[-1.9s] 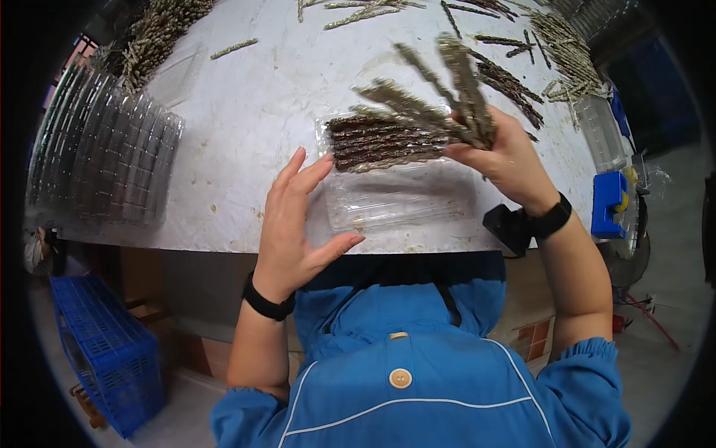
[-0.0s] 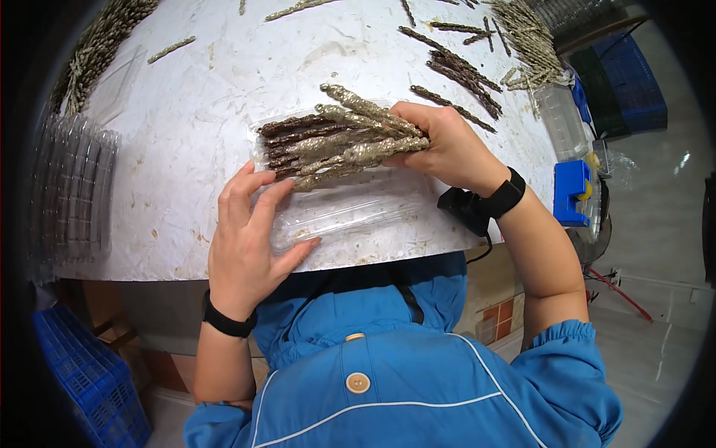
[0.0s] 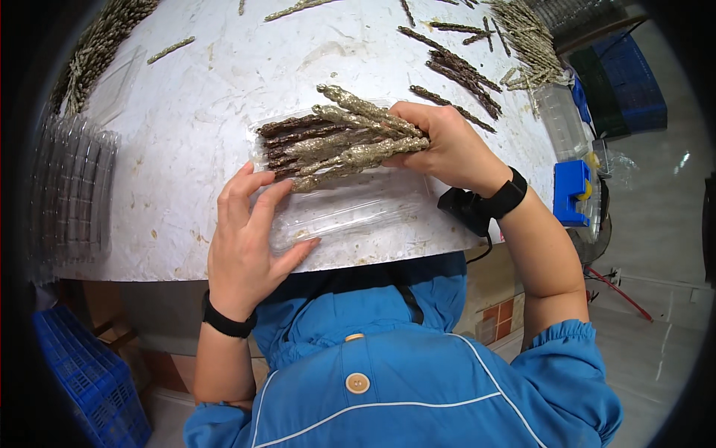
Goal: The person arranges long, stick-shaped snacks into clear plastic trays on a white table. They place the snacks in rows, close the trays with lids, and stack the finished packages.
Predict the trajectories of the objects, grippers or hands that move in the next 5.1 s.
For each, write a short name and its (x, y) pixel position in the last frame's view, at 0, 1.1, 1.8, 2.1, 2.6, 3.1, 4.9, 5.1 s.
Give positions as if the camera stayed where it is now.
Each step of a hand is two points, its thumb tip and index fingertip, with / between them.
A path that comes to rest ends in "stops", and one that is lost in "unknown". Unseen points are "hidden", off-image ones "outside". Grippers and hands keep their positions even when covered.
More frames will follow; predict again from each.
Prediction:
bunch of pale twisted snack sticks: (361, 137) (366, 132) (339, 154) (387, 89) (437, 92) (371, 140) stops
right hand: (392, 160)/(384, 131) (396, 159)/(390, 124) (375, 181)/(370, 155) (396, 142)/(396, 122) (418, 151)/(420, 126) (396, 164)/(394, 136) (394, 176)/(388, 149) (393, 179)/(383, 144)

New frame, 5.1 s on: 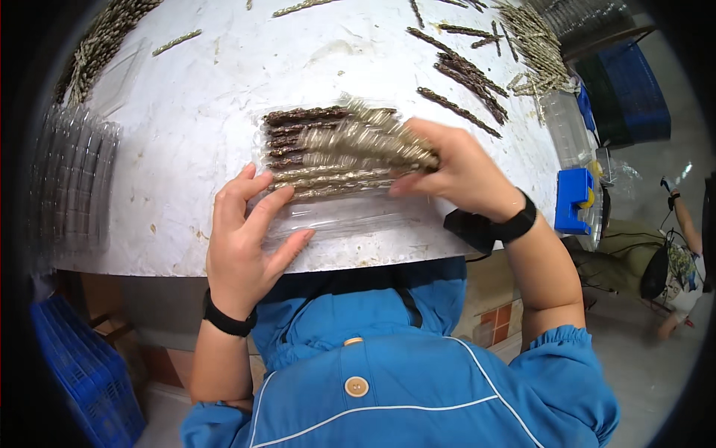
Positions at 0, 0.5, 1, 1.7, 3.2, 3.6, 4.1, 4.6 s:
bunch of pale twisted snack sticks: (373, 141) (331, 179) (382, 169) (363, 162) (348, 184) (396, 147) (379, 144) (330, 170)
left hand: (295, 233)/(287, 192) (293, 231)/(287, 210) (287, 228)/(294, 208) (295, 227)/(288, 190) (296, 229)/(282, 200) (283, 223)/(286, 210) (289, 221)/(284, 206) (291, 222)/(290, 195)
right hand: (397, 181)/(388, 145) (364, 204)/(368, 177) (400, 192)/(400, 170) (392, 189)/(394, 170) (381, 204)/(381, 177) (409, 185)/(409, 157) (400, 186)/(403, 164) (383, 178)/(371, 162)

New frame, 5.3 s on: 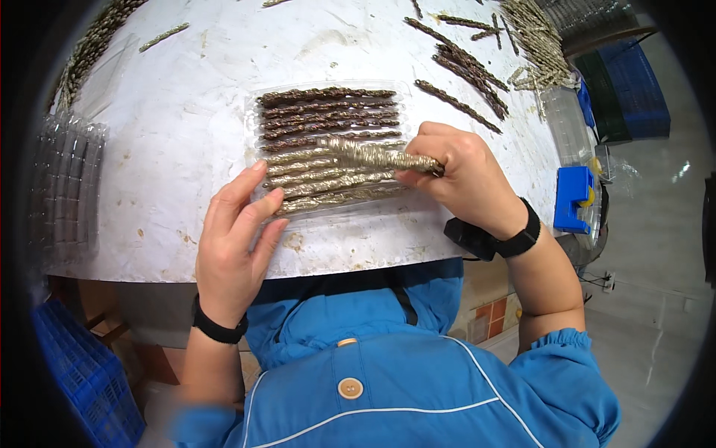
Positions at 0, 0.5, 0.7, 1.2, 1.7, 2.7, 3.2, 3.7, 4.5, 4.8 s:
bunch of pale twisted snack sticks: (380, 156) (407, 126) (416, 63) (348, 48) (366, 59) stops
clear plastic lid: hidden hidden hidden hidden hidden (585, 206) (609, 202) (589, 153) (506, 206) (510, 193)
spare clear plastic lids: hidden hidden hidden hidden hidden (584, 207) (609, 203) (592, 157) (511, 210) (515, 197)
left hand: (275, 221)/(278, 194) (276, 229)/(277, 199) (280, 229)/(276, 200) (278, 226)/(275, 197) (264, 228)/(263, 200) (251, 215)/(247, 183) (255, 215)/(253, 180) (239, 208)/(246, 178) (243, 202)/(245, 164) (245, 203)/(247, 165)
right hand: (406, 176)/(413, 167) (431, 159)/(419, 153) (431, 95)/(437, 91) (377, 69)/(376, 50) (573, 77)/(574, 67) (585, 229)/(588, 216) (607, 220)/(608, 220) (573, 253)/(577, 255) (530, 265)/(536, 259) (508, 238)/(511, 229)

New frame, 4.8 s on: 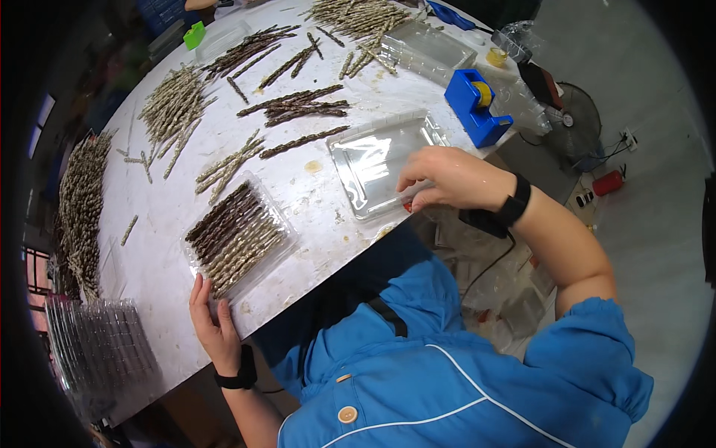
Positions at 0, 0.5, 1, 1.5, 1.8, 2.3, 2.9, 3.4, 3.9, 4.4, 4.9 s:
clear plastic lid: (389, 166) (386, 170) (391, 170) (358, 164) (241, 334) (217, 248) (220, 250) (224, 237) (229, 239) (219, 250) (219, 250)
spare clear plastic lids: (389, 168) (381, 148) stops
left hand: (221, 300)/(207, 279) (221, 301)/(209, 281) (225, 304)/(214, 285) (243, 303)/(215, 284) (282, 335)/(236, 314) (196, 325)/(186, 299) (234, 298)/(214, 270) (232, 292)/(212, 255) (248, 307)/(212, 226) (284, 403)/(289, 401) (334, 424)/(341, 421)
right hand: (417, 203)/(414, 194) (415, 201)/(412, 200) (423, 213)/(424, 210) (422, 173)/(408, 165) (325, 299)/(301, 319) (299, 219)/(300, 215) (276, 192)/(281, 183) (289, 192)/(262, 171) (306, 223)/(262, 171) (308, 238)/(259, 172) (307, 240)/(262, 168)

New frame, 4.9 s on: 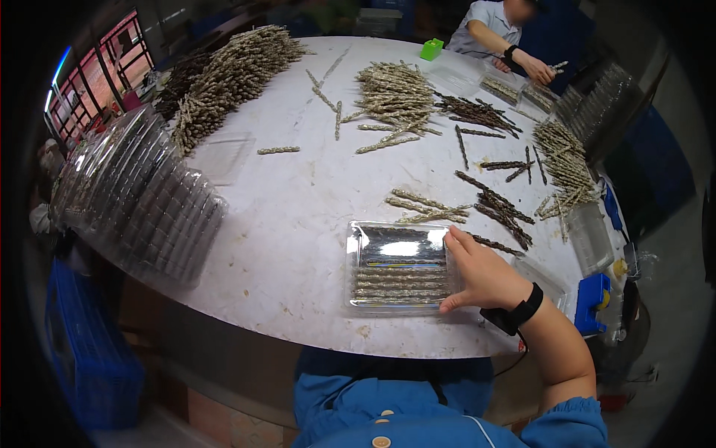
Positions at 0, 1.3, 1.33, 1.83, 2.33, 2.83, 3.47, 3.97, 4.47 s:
left hand: (275, 430)/(282, 431) (264, 398)/(269, 403) (261, 395)/(266, 401) (346, 327)/(340, 279) (362, 328)/(360, 285) unknown
right hand: (443, 313)/(452, 233) (437, 310)/(449, 238) (431, 309)/(440, 238) (418, 332)/(422, 257) (417, 333)/(423, 260) (417, 339)/(426, 263) (417, 332)/(425, 261) (420, 336)/(429, 264) (422, 338)/(431, 264)

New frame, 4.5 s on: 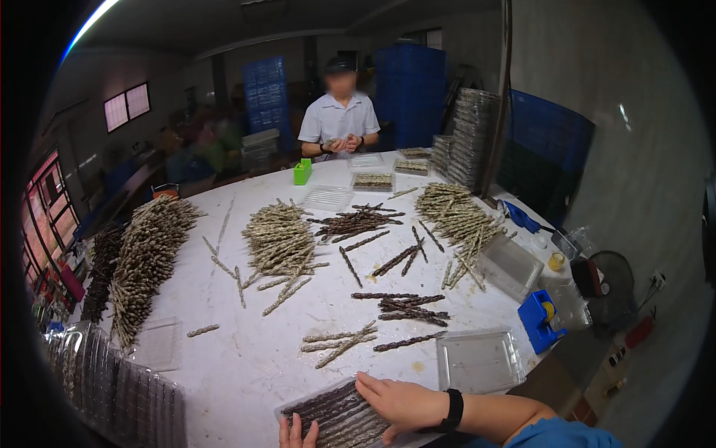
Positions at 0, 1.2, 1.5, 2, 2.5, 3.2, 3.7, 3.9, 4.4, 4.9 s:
clear plastic tray of snack sticks: (338, 418) (338, 418) (338, 418) (338, 418) (338, 418) (329, 425) outside outside outside (497, 417)
clear plastic lid: (338, 416) (338, 416) (338, 416) (338, 416) (338, 416) (329, 423) outside outside outside (496, 415)
left hand: outside/(315, 424) outside/(314, 424) outside/(312, 424) outside/(313, 424) outside/(314, 423) outside/(311, 426) outside outside outside/(332, 442) (449, 423)/(448, 405)
right hand: (390, 439)/(362, 384) (388, 440)/(359, 383) (388, 441)/(359, 383) (388, 442)/(359, 384) (388, 441)/(359, 383) (371, 431)/(349, 380) outside/(305, 414) outside/(317, 441) (410, 445)/(397, 424) (518, 396)/(507, 380)

